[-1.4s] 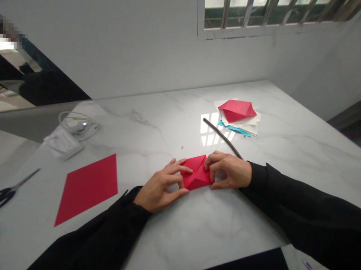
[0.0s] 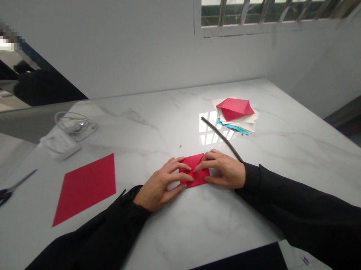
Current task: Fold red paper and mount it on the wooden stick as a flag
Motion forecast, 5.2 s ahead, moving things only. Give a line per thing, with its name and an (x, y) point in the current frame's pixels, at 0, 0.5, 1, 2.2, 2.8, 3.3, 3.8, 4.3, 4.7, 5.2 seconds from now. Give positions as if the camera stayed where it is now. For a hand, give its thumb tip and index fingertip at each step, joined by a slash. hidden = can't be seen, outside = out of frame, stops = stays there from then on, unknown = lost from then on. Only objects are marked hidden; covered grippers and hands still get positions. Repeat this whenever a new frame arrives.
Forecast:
left hand: (186, 184)/(195, 183) (188, 189)/(193, 186) (189, 189)/(193, 184) (190, 184)/(185, 187) (190, 182)/(196, 182) stops
right hand: (205, 178)/(196, 174) (205, 181)/(198, 180) (206, 181)/(199, 178) (204, 181)/(208, 181) (205, 180)/(200, 179) (207, 179)/(202, 180) (204, 185)/(202, 179) (197, 187)/(201, 176) (197, 186)/(200, 177) (209, 182)/(201, 180)

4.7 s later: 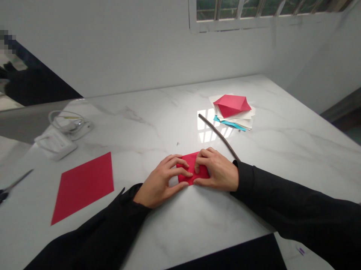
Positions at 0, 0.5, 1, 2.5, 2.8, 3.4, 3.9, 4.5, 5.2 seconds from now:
folded red paper envelope: (192, 168) (193, 169) (193, 169) (198, 170) (196, 168) (190, 170) (188, 168) (144, 135) (170, 144)
tiny silver sticker: (178, 144) (178, 144) (178, 144) (178, 144) (178, 144) (178, 144) (178, 144) (178, 144) (189, 136)
left hand: (189, 182)/(193, 179) (186, 184)/(194, 178) (192, 181)/(193, 172) (198, 178)/(195, 157) (197, 177)/(195, 157) (188, 169)/(178, 151) (191, 171)/(182, 150) (147, 136)/(143, 129) (171, 145)/(170, 139)
right hand: (194, 182)/(198, 174) (206, 179)/(198, 177) (206, 177)/(198, 180) (201, 165)/(191, 155) (201, 175)/(192, 158) (201, 178)/(196, 155) (200, 174)/(192, 155) (185, 145)/(182, 140) (188, 137)/(193, 138)

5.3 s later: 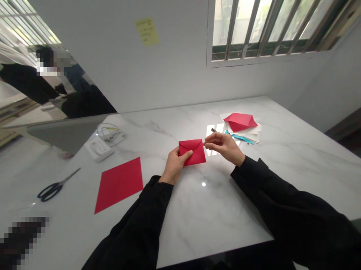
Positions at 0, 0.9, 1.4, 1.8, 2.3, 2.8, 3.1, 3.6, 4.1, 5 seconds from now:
tiny silver sticker: (204, 143) (201, 152) (201, 153) (201, 152) (201, 151) (201, 150) (200, 150) hidden hidden hidden
left hand: (195, 151)/(192, 147) (200, 151)/(200, 149) (200, 152)/(200, 150) (200, 152)/(201, 149) (202, 153)/(200, 147) (202, 152)/(200, 147) stops
right hand: (206, 146)/(206, 143) (202, 153)/(201, 154) (201, 153)/(201, 155) (202, 152)/(201, 153) (202, 151)/(202, 153) (200, 151)/(201, 153) (200, 151)/(201, 152) (200, 150)/(203, 151) (199, 150)/(201, 143) (199, 150)/(199, 145)

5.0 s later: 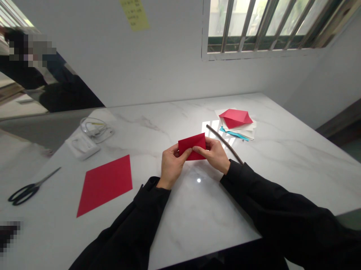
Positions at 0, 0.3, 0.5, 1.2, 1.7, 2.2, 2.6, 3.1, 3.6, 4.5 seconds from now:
folded red paper envelope: (192, 146) (192, 147) (192, 147) (192, 147) (192, 148) (196, 149) (197, 140) (212, 138) (208, 131) (219, 126)
brown wooden stick: (228, 146) (228, 146) (228, 146) (228, 146) (228, 146) hidden hidden hidden (209, 174) (195, 127)
tiny silver sticker: hidden hidden hidden hidden hidden hidden hidden (211, 138) (208, 130) hidden
left hand: (194, 148)/(191, 142) (194, 148)/(192, 143) (194, 148)/(192, 143) (193, 148)/(191, 144) (193, 148)/(191, 144) (187, 149)/(185, 142) (182, 148)/(179, 134) (184, 149)/(182, 142) (192, 145)/(185, 141) (189, 138)/(188, 134)
right hand: (193, 147)/(192, 143) (193, 148)/(192, 143) (193, 148)/(192, 143) (193, 148)/(192, 144) (192, 148)/(192, 144) (201, 145)/(199, 150) (197, 143)/(199, 138) (211, 136)/(211, 134) (210, 130)/(209, 132) (219, 123)/(220, 125)

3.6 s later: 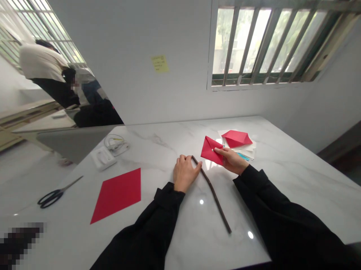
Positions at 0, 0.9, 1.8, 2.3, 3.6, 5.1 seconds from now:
folded red paper envelope: (213, 151) (223, 146) (224, 158) (220, 161) (223, 146) (222, 164)
brown wooden stick: (213, 191) (195, 152) (192, 188) (195, 186) (187, 187) (198, 190)
left hand: (198, 162)/(191, 158) (196, 157)/(195, 153) (200, 158)/(202, 159) (201, 159)/(204, 161) (184, 182)/(199, 183) (209, 166)/(213, 160)
right hand: (214, 150)/(214, 151) (222, 144)/(224, 145) (221, 156)/(219, 156) (218, 159)/(215, 160) (223, 147)/(222, 147) (220, 161)/(218, 160)

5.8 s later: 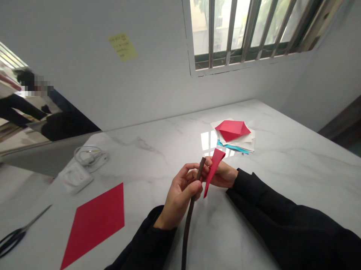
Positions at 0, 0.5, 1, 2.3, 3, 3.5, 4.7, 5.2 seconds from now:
folded red paper envelope: (213, 170) (214, 167) (214, 168) (215, 168) (208, 172) (203, 169) (175, 131) (185, 126)
brown wooden stick: (190, 213) (187, 215) (186, 215) (188, 215) (193, 216) (192, 218) (188, 186) (167, 176)
tiny silver sticker: hidden hidden hidden hidden hidden hidden (174, 130) (186, 125)
left hand: (203, 183)/(203, 170) (204, 185)/(204, 164) (202, 187)/(205, 166) (207, 195)/(206, 169) (210, 198)/(201, 174) (209, 193)/(199, 172) (177, 160)/(179, 155) (174, 161)/(176, 158)
right hand: (210, 168)/(210, 168) (213, 166)/(211, 167) (213, 168)/(212, 168) (212, 167)/(212, 167) (209, 168)/(209, 167) (207, 166)/(200, 164) (183, 185)/(184, 184) (188, 174)/(195, 173)

